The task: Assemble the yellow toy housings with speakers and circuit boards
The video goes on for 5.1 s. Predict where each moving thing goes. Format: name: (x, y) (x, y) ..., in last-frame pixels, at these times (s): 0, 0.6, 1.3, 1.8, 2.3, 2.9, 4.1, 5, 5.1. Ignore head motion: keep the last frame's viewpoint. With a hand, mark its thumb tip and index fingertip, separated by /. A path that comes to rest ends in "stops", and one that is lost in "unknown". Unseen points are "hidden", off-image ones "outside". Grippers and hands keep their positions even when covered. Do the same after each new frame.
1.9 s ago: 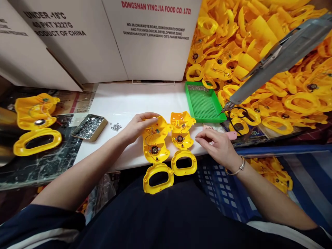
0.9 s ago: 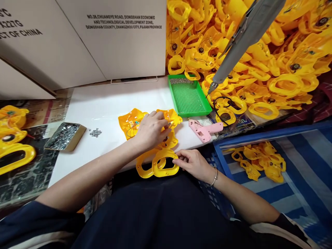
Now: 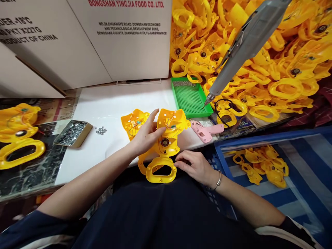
yellow toy housing with loop handle: (140, 136) (140, 136) (140, 136) (140, 136) (140, 136) (140, 136) (142, 135) (260, 106) (282, 101)
yellow toy housing with loop handle: (167, 144) (163, 147) (165, 149) (161, 146) (165, 131) (169, 130) (164, 132) (312, 123) outside
left hand: (168, 128)/(161, 110) (165, 132)/(166, 119) (165, 136)/(168, 122) (160, 136)/(164, 121) (154, 123)/(155, 111) (128, 139)/(123, 127) (152, 151)/(138, 126) (194, 145)/(199, 131) (211, 145)/(213, 124)
right hand: (175, 162)/(177, 164) (170, 138)/(173, 138) (169, 137)/(168, 137) (184, 129)/(181, 121) (175, 153)/(176, 157) (174, 146)/(172, 139) (169, 147)/(170, 129) unknown

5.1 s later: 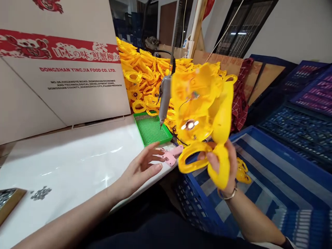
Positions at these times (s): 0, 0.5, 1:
yellow toy housing with loop handle: (192, 123) (177, 151) (183, 150)
yellow toy housing with loop handle: (222, 128) (202, 138) hidden
left hand: (161, 165)/(162, 146) (183, 154)/(182, 144) (184, 156)/(180, 144)
right hand: (208, 152)/(215, 134) (201, 159)/(203, 143) (189, 169)/(189, 149)

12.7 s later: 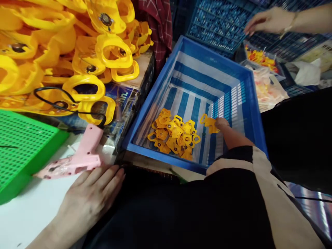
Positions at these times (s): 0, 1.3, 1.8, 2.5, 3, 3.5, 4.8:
yellow toy housing with loop handle: hidden hidden (191, 105) outside outside outside outside
yellow toy housing with loop handle: hidden hidden (184, 100) (3, 184) hidden hidden hidden
left hand: (116, 180)/(121, 169) (120, 171)/(124, 166) (121, 172)/(127, 165) unknown

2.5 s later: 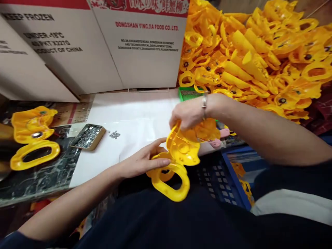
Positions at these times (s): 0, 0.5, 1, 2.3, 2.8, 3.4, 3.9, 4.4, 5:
yellow toy housing with loop handle: (179, 158) (150, 137) (156, 139) (161, 136) (161, 142) stops
yellow toy housing with loop handle: (203, 131) (153, 120) (155, 124) (134, 115) stops
small round black speaker: hidden hidden hidden (176, 128) (178, 133) (179, 120) (178, 119) (174, 126) (160, 140)
left hand: (171, 159)/(173, 141) (148, 140)/(141, 127) (146, 133)/(144, 128) (164, 153)/(165, 152) (161, 154)/(165, 151) (158, 141)/(161, 138) (169, 122)/(169, 118) (155, 116)/(152, 119) (155, 134)/(151, 126)
right hand: (174, 106)/(173, 105) (149, 127)/(150, 124) (163, 140)/(160, 130) (175, 128)/(173, 125) (180, 133)/(178, 133) (181, 120)/(179, 119) (178, 120)/(178, 117) (174, 126)/(172, 127) (162, 139)/(162, 138)

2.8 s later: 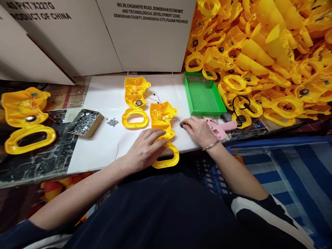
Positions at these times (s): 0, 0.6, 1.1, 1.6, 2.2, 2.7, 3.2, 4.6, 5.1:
small round black speaker: (182, 124) (185, 110) (183, 109) (178, 116) (162, 131) stops
left hand: (163, 145)/(167, 143) (161, 131)/(164, 129) (174, 112)/(173, 107) (158, 104)/(155, 108) (158, 124)/(153, 115) (160, 133)/(156, 114) (162, 134)/(158, 113) (160, 126)/(156, 96) (145, 114)/(148, 112)
right hand: (184, 124)/(182, 124) (186, 110)/(185, 109) (184, 110)/(183, 106) (178, 116)/(176, 117) (164, 130)/(164, 129) (163, 130)/(163, 128) (161, 130)/(164, 130) (166, 118)/(168, 125) (165, 110)/(159, 108)

